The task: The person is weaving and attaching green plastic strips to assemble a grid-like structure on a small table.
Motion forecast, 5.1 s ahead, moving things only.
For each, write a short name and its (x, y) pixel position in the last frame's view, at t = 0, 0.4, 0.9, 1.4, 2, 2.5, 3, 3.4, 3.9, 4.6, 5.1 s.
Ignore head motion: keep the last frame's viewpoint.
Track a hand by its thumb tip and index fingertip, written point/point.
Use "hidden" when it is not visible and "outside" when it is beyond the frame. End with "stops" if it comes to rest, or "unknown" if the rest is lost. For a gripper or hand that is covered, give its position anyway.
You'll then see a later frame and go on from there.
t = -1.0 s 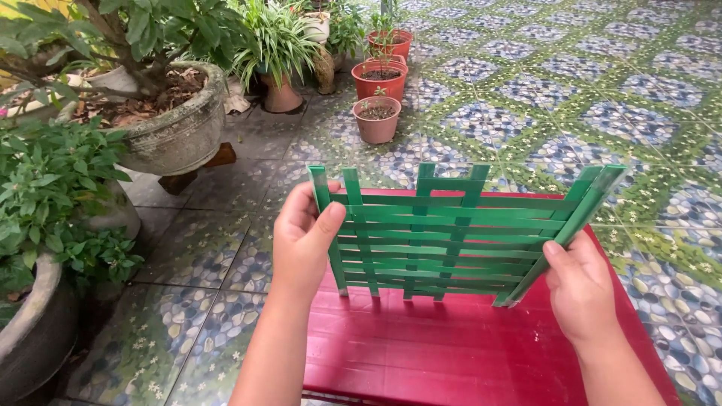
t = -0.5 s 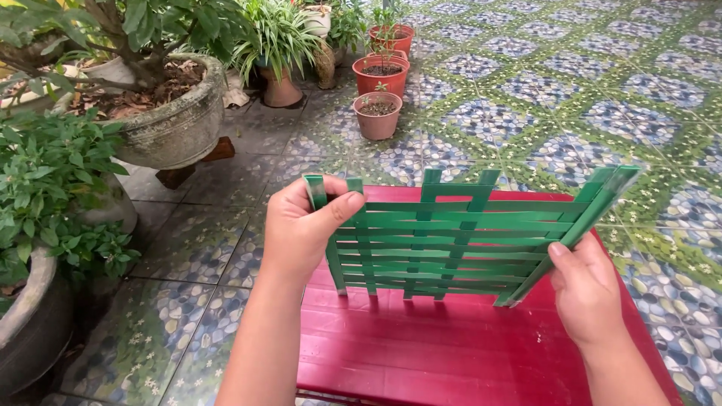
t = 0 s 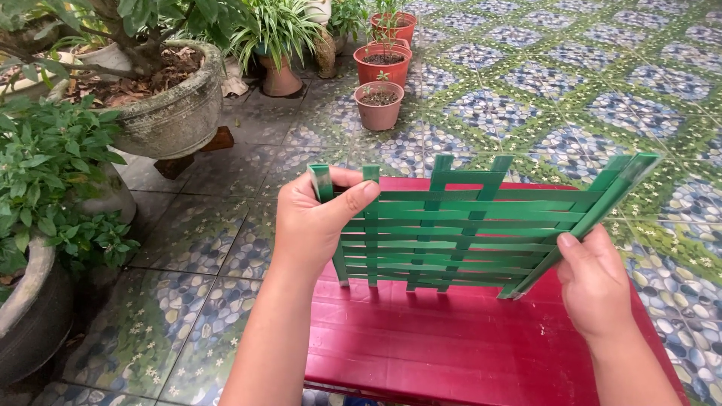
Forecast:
green woven strip panel: (449, 231) (447, 231) (447, 232) (446, 232) (441, 192) (446, 200) (445, 221) (459, 236) (459, 244) (473, 246) (479, 244)
green folded edge strip: (587, 226) (584, 225) (585, 223) (585, 223) (592, 136) (587, 143) (581, 197) (599, 230) (606, 238) (625, 224) (649, 220)
left hand: (371, 188)/(358, 184) (375, 256)/(367, 222) (378, 248)/(375, 228) (373, 246)/(373, 224) (377, 233)/(374, 207) (392, 247)/(380, 217) (387, 246)/(376, 218) (389, 249)/(379, 223) (391, 255)/(380, 234) (404, 269)/(383, 256) (378, 250)/(381, 257)
right hand: (565, 239)/(555, 209) (565, 239)/(557, 209) (567, 239)/(556, 212) (565, 240)/(556, 209) (561, 237)/(556, 215) (561, 239)/(552, 233) (552, 236)/(541, 217) (596, 226)/(588, 200) (611, 231)/(592, 202) (626, 229)/(622, 206) (637, 227)/(633, 218)

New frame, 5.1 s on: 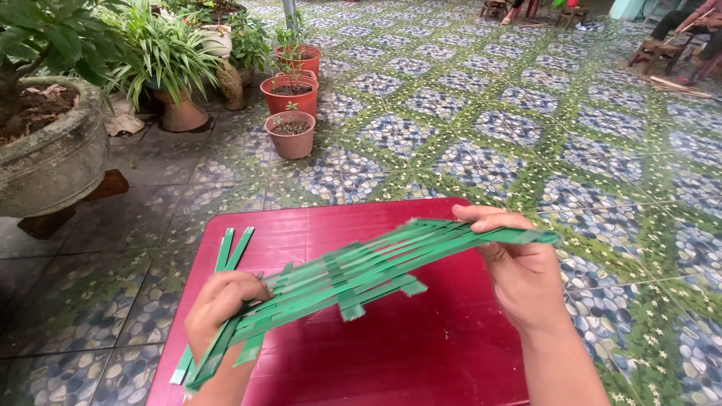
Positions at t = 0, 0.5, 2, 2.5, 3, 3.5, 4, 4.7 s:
green woven strip panel: (359, 274) (360, 274) (393, 258) (396, 283) (415, 292) (420, 294) stops
green folded edge strip: (487, 231) (490, 231) (417, 174) (426, 209) (457, 209) (463, 208) stops
left hand: (263, 297)/(268, 304) (260, 298)/(267, 302) (392, 372)/(375, 331) (384, 221)/(370, 196) (387, 236)/(367, 205) (389, 237)/(367, 205) (391, 237)/(366, 207) (396, 242)/(363, 216)
right hand: (482, 238)/(475, 231) (485, 240)/(480, 234) (462, 243)/(500, 237) (467, 262)/(470, 245) (552, 216)/(544, 203) (561, 213)/(552, 200) stops

